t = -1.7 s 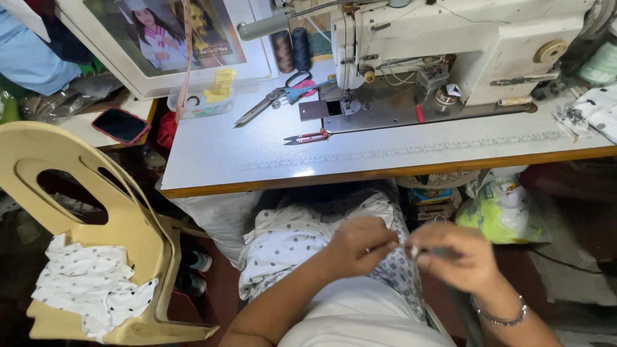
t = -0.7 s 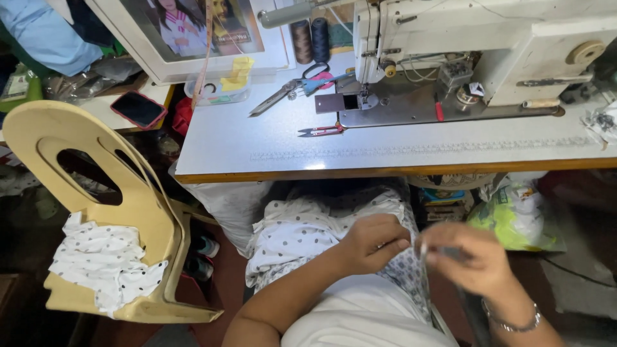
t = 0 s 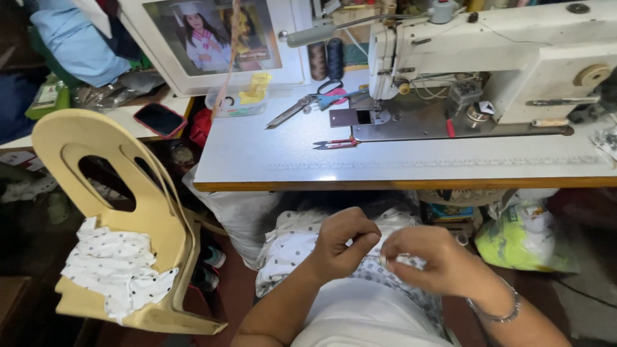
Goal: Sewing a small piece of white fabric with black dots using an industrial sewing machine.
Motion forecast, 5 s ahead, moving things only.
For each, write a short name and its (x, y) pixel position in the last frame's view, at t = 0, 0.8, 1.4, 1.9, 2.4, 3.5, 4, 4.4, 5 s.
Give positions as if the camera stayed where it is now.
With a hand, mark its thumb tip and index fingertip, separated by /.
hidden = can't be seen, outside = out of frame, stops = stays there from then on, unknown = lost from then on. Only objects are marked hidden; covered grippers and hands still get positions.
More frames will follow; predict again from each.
small metal bobbin with white thread: (383, 260) (350, 274) (375, 220) (361, 264) (378, 263) (384, 235) (363, 261) (373, 273) (361, 281)
left hand: (380, 233)/(382, 243) (345, 231)/(348, 235) (359, 252)/(363, 254) (360, 245)/(362, 251) (362, 245)/(363, 251) (360, 252)/(362, 258) (356, 244)/(357, 248) (357, 248)/(358, 252) (356, 252)/(357, 256)
right hand: (391, 259)/(386, 257) (357, 267)/(352, 260) (377, 232)/(374, 224) (367, 264)/(365, 257) (382, 265)/(378, 255) (380, 246)/(382, 236) (368, 261)/(365, 254) (378, 268)/(377, 261) (368, 277)/(365, 270)

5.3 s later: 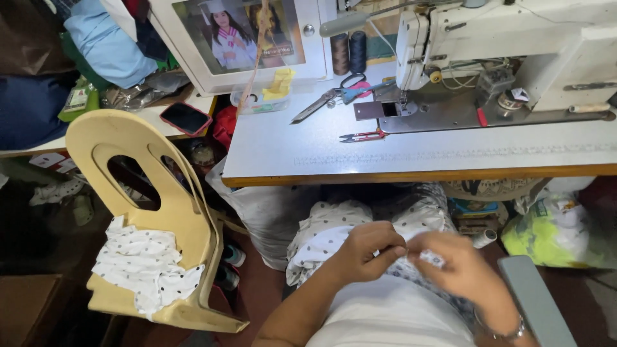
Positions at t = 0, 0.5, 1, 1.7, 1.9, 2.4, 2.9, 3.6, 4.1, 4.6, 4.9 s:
small metal bobbin with white thread: (408, 252) (420, 262) (416, 255) (393, 220) (379, 212) (379, 225) (387, 249) (374, 230) (386, 244) (365, 223) (370, 229)
left hand: (403, 246)/(404, 251) (406, 250)/(407, 253) (402, 236)/(404, 231) (395, 228)/(393, 215) (383, 218)/(381, 207) (382, 234)/(381, 223) (384, 246)/(387, 239) (375, 241)/(375, 231) (381, 251)/(383, 241) (366, 231)/(366, 224) (372, 235)/(374, 229)
right hand: (414, 258)/(411, 252) (425, 261)/(419, 254) (413, 258)/(412, 246) (403, 220)/(392, 212) (393, 242)/(387, 245) (400, 244)/(391, 250) (395, 220)/(383, 226) (401, 237)/(392, 242) (388, 234)/(395, 242) (383, 254)/(384, 261) (380, 249)/(374, 251)

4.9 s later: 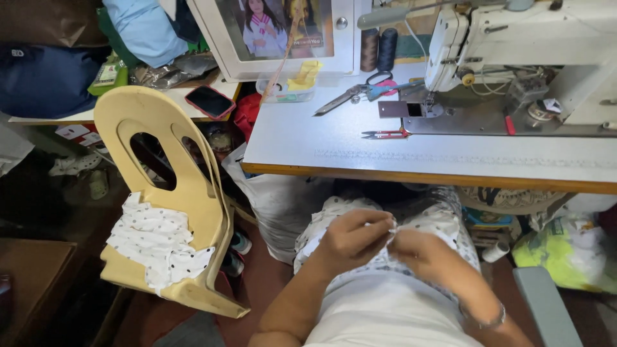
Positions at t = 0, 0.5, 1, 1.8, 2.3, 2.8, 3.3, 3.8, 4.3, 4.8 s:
small metal bobbin with white thread: (392, 227) (399, 229) (405, 245) (391, 234) (394, 230) (407, 251) (393, 241) (381, 220) (407, 245) (405, 243)
left hand: (394, 233)/(396, 227) (400, 240)/(402, 236) (400, 250)/(404, 242) (390, 242)/(391, 231) (395, 237)/(398, 232) (402, 252)/(403, 243) (389, 247)/(391, 236) (384, 230)/(388, 222) (401, 250)/(405, 241) (399, 251)/(404, 242)
right hand: (396, 249)/(390, 251) (404, 245)/(403, 248) (404, 238)/(400, 241) (396, 253)/(397, 259) (401, 247)/(397, 247) (411, 227)/(408, 231) (394, 244)/(394, 250) (399, 260)/(400, 263) (416, 231)/(414, 238) (404, 238)/(402, 239)

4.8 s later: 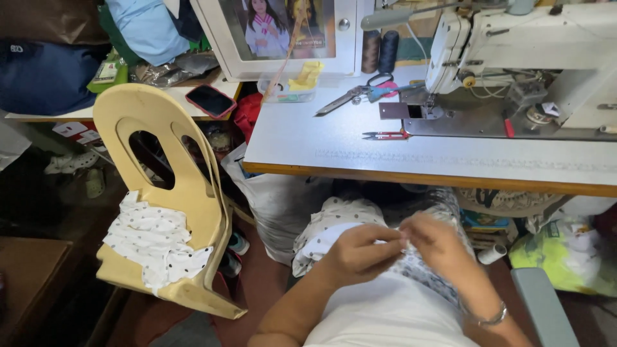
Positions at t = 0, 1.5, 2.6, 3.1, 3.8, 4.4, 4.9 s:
small metal bobbin with white thread: (403, 244) (401, 245) (402, 247) (388, 222) (398, 237) (392, 228) (407, 246)
left hand: (397, 252)/(403, 243) (400, 247)/(404, 238) (399, 248)/(403, 241) (389, 230)/(392, 223) (394, 243)/(393, 234) (389, 238)/(391, 230) (400, 249)/(403, 242)
right hand: (401, 239)/(399, 240) (404, 231)/(395, 229) (403, 237)/(400, 238) (392, 253)/(388, 252) (396, 240)/(387, 240) (407, 243)/(406, 249) (409, 226)/(403, 230)

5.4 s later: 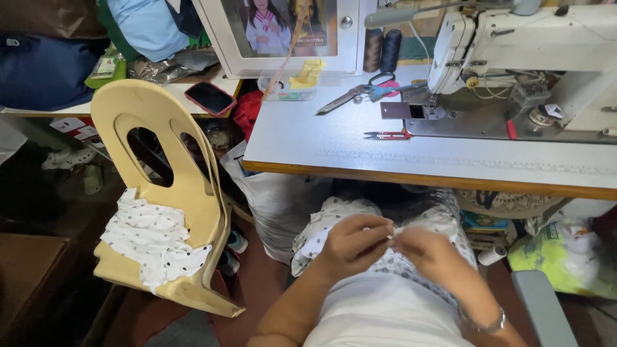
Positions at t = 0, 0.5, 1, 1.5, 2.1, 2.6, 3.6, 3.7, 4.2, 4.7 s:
small metal bobbin with white thread: (391, 233) (387, 225) (393, 226) (407, 247) (398, 238) (393, 226) (407, 238) (417, 254) (410, 248) (396, 232)
left hand: (390, 239)/(391, 230) (385, 232)/(387, 223) (391, 235)/(394, 228) (403, 248)/(407, 242) (396, 243)/(397, 234) (389, 232)/(393, 222) (403, 243)/(407, 235) (410, 254)/(415, 247) (404, 249)/(407, 243) (395, 237)/(397, 231)
right hand: (401, 249)/(394, 253) (395, 256)/(403, 266) (409, 247)/(408, 253) (418, 230)/(409, 232) (403, 248)/(403, 254) (397, 261)/(393, 264) (425, 242)/(422, 249) (425, 227)/(422, 234) (415, 231)/(410, 236) (397, 254)/(399, 258)

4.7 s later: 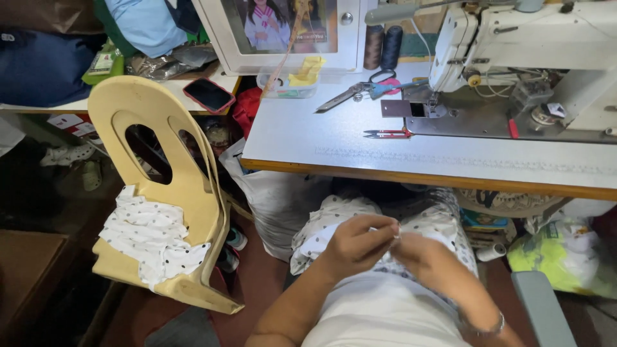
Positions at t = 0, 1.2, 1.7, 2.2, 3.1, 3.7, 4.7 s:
small metal bobbin with white thread: (397, 232) (418, 251) (413, 245) (399, 229) (394, 222) (414, 245) (398, 229)
left hand: (396, 237)/(398, 232) (411, 251)/(415, 244) (407, 245)/(411, 240) (395, 235)/(398, 226) (393, 230)/(395, 220) (408, 247)/(411, 239) (396, 235)/(399, 226)
right hand: (398, 254)/(400, 258) (422, 223)/(419, 228) (414, 223)/(409, 224) (399, 243)/(396, 247) (397, 255)/(396, 259) (420, 228)/(415, 233) (398, 247)/(404, 255)

